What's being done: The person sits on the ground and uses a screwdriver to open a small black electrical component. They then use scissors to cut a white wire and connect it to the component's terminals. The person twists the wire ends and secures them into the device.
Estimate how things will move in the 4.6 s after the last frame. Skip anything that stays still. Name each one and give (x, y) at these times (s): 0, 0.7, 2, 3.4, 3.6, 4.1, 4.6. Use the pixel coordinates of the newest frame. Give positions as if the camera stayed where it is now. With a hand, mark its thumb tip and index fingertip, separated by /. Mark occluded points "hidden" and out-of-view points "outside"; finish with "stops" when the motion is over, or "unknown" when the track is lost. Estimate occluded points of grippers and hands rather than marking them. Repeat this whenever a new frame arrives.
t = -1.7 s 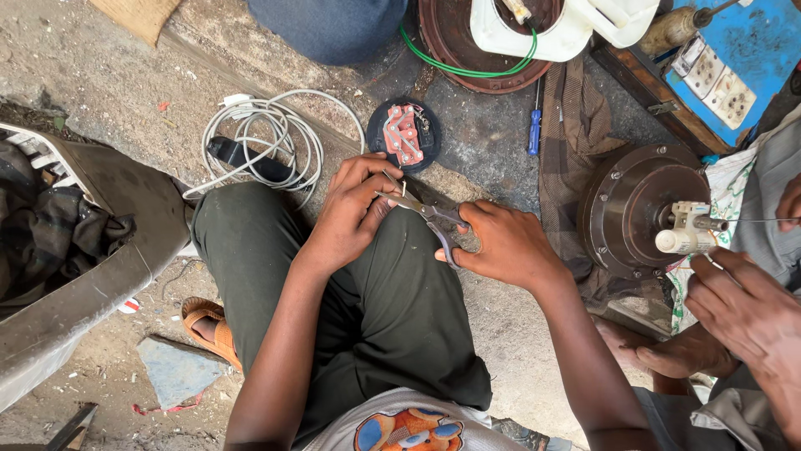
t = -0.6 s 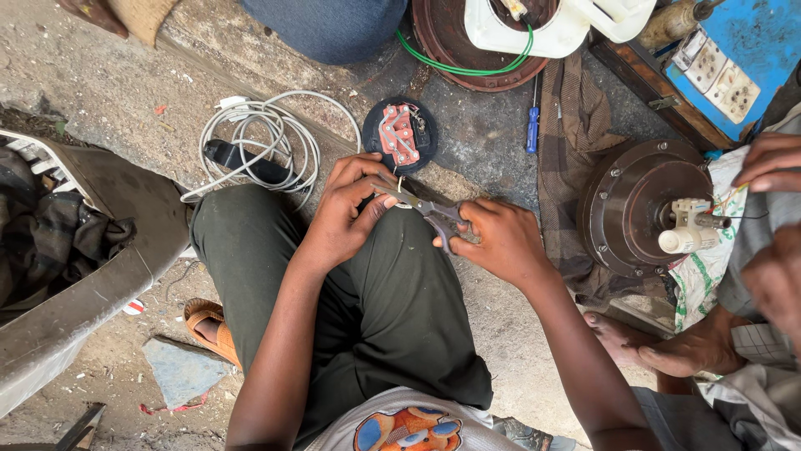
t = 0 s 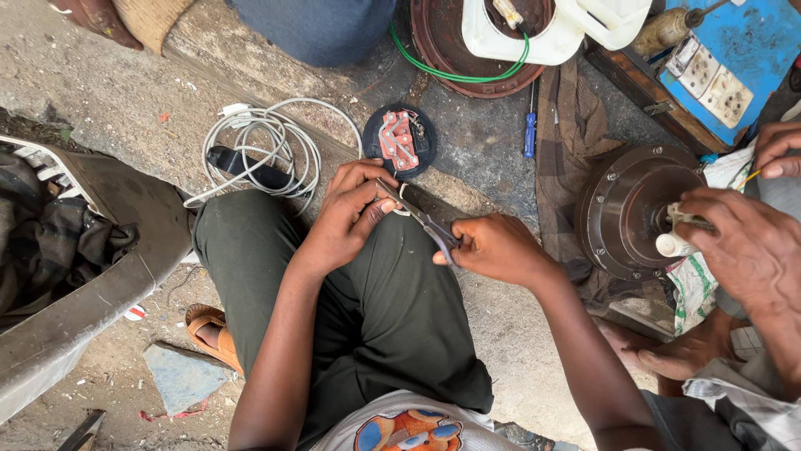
metal scissors with grey handles: (424, 220) (422, 215) (459, 248) (511, 146) stops
right hand: (439, 262)/(466, 251) (440, 247)/(460, 239) (453, 286)/(453, 287) (411, 205)/(410, 200) (404, 198)/(403, 199) (412, 195)/(406, 194) (443, 182)/(439, 177)

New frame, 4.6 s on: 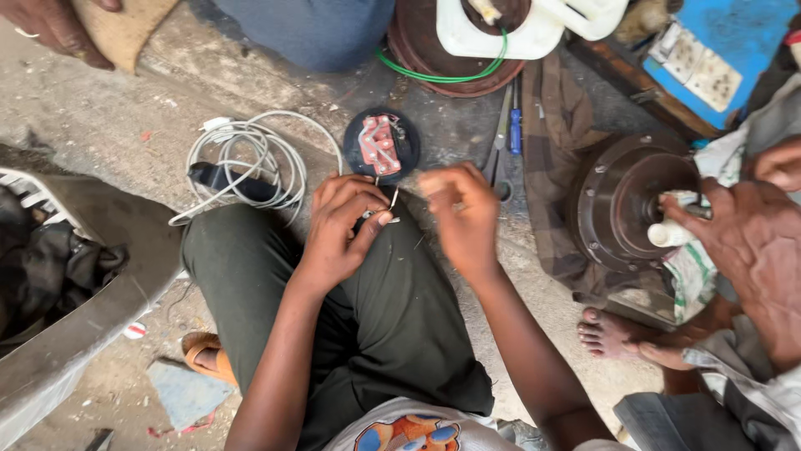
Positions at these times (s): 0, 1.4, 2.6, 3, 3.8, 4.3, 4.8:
coiled white power cord: (254, 167) (255, 167) (241, 161) (235, 160) (235, 164) (236, 163) (247, 158)
left hand: (389, 217)/(385, 211) (391, 216)/(387, 210) (342, 169)/(338, 161) (365, 192)/(365, 169) (347, 119)/(340, 112) (347, 107)/(341, 101) (357, 95)/(347, 93)
right hand: (431, 183)/(427, 179) (474, 229)/(454, 213) (405, 158)/(403, 150) (403, 140)/(405, 132) (405, 120)/(404, 117) stops

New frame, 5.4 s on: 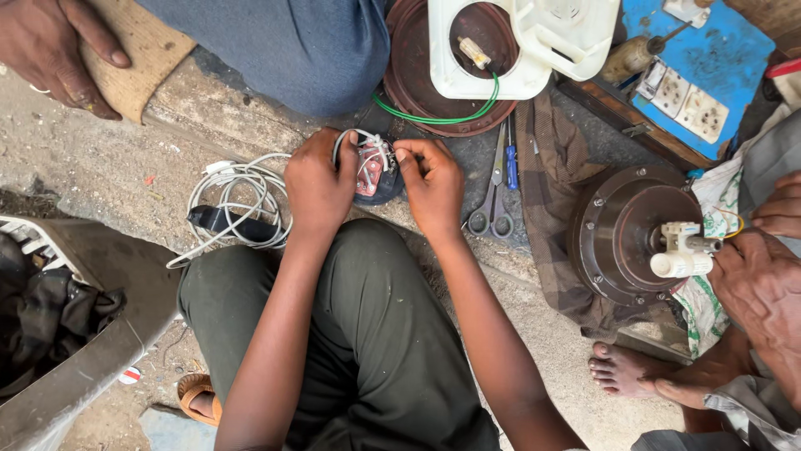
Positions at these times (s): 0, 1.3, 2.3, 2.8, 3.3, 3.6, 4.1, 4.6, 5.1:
coiled white power cord: (245, 203) (245, 200) (239, 202) (236, 200) (235, 200) (229, 198) stops
round black component with red terminal plate: (372, 169) (372, 169) (370, 170) (370, 171) (363, 167) (363, 164) (360, 158) (360, 146) (362, 162)
left hand: (350, 134)/(343, 143) (342, 134)/(338, 124) (342, 135)/(338, 127) (344, 139)/(339, 131) (341, 133)/(340, 130) (340, 131)/(339, 131) (340, 140)/(335, 137) (361, 157)/(333, 120) (349, 148)/(338, 128)
right hand: (400, 152)/(398, 145) (419, 155)/(408, 137) (391, 162)/(395, 152) (391, 161)/(391, 145) (387, 150)/(382, 139) (390, 143)/(386, 134) (391, 133)/(390, 127) (402, 130)/(399, 121) (408, 149)/(409, 146)

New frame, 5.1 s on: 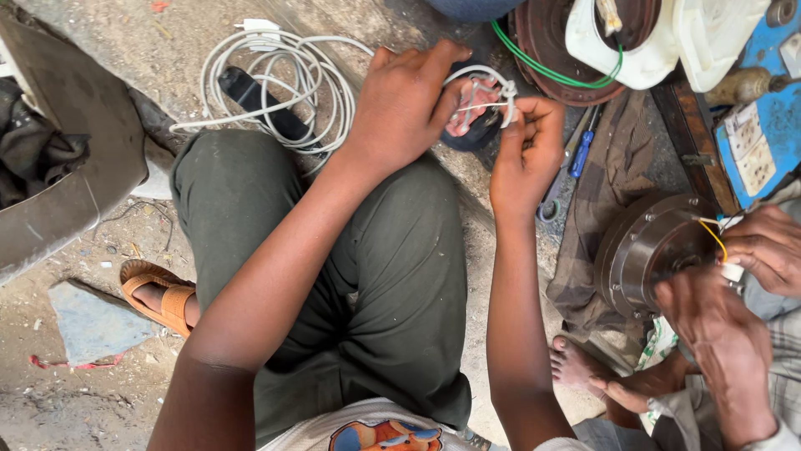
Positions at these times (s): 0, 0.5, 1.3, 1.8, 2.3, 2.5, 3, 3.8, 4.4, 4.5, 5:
coiled white power cord: (280, 88) (327, 98) (298, 94) (319, 109) (341, 113) (337, 112) (317, 102) (325, 106) stops
round black component with red terminal plate: (473, 110) (504, 146) (519, 146) (519, 146) (519, 146) (519, 146) (519, 146) (499, 145) (499, 144) (499, 143) (500, 121)
left hand: (461, 86)/(462, 55) (514, 106)/(524, 84) (434, 103)/(437, 70) (468, 121)/(468, 109) (544, 121)/(545, 109) (534, 118)/(535, 107) (499, 121)/(494, 103) (503, 140)/(495, 126) (498, 126)/(482, 124) (503, 123)/(487, 121) (492, 90)/(472, 92)
right hand: (515, 113)/(517, 109) (514, 148)/(524, 143) (537, 140)/(537, 142) (531, 144)/(534, 141) (521, 142)/(525, 139) (514, 149)/(519, 147) (515, 150)/(522, 145) (516, 142)/(523, 141) (511, 146)/(517, 146) (507, 145)/(515, 146) (525, 154)/(533, 141)

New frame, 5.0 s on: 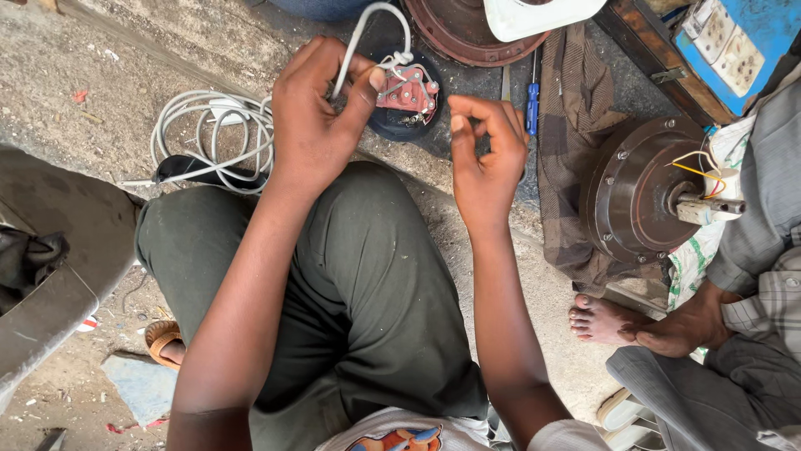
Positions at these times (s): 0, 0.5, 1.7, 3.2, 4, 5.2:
round black component with red terminal plate: (403, 99) (391, 93) (395, 83) (400, 89) stops
left hand: (380, 72)/(364, 80) (385, 81)/(367, 91) (386, 93)/(373, 97) (410, 109)/(396, 98) (410, 117)/(400, 101) (410, 118)/(406, 91)
right hand: (452, 121)/(454, 106) (399, 85)/(406, 73) (398, 88)/(408, 87) (438, 114)/(434, 102) (426, 114)/(431, 103) (426, 112)/(432, 100)

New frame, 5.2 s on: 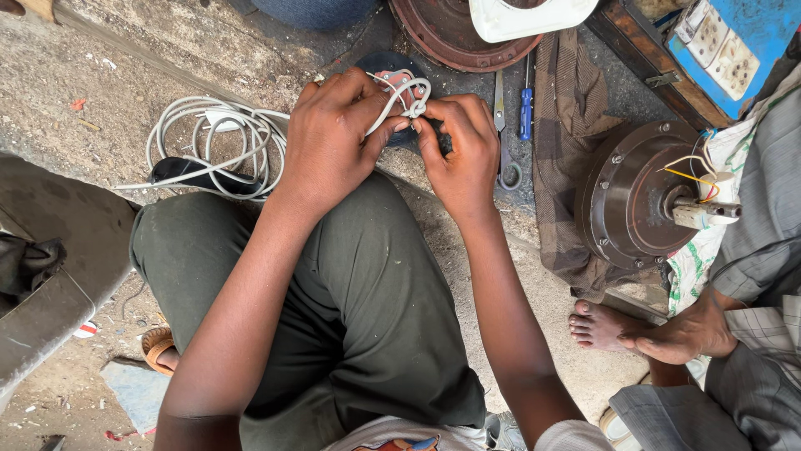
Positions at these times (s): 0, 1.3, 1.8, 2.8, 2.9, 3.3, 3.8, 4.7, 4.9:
coiled white power cord: (222, 148) (214, 147) (213, 148) (216, 145) (217, 145) (211, 145) (199, 149) stops
left hand: (403, 126)/(398, 100) (402, 128)/(391, 104) (396, 129)/(400, 100) (403, 131)/(390, 105) (403, 129)/(393, 102) (400, 121)/(385, 93) (397, 115)/(378, 85) stops
right hand: (418, 121)/(424, 109) (440, 116)/(438, 96) (422, 125)/(427, 118) (430, 114)/(428, 101) (425, 117)/(427, 108) (425, 102)/(429, 93) (408, 89)/(403, 83) (412, 95)/(412, 93) (412, 100)/(416, 97)

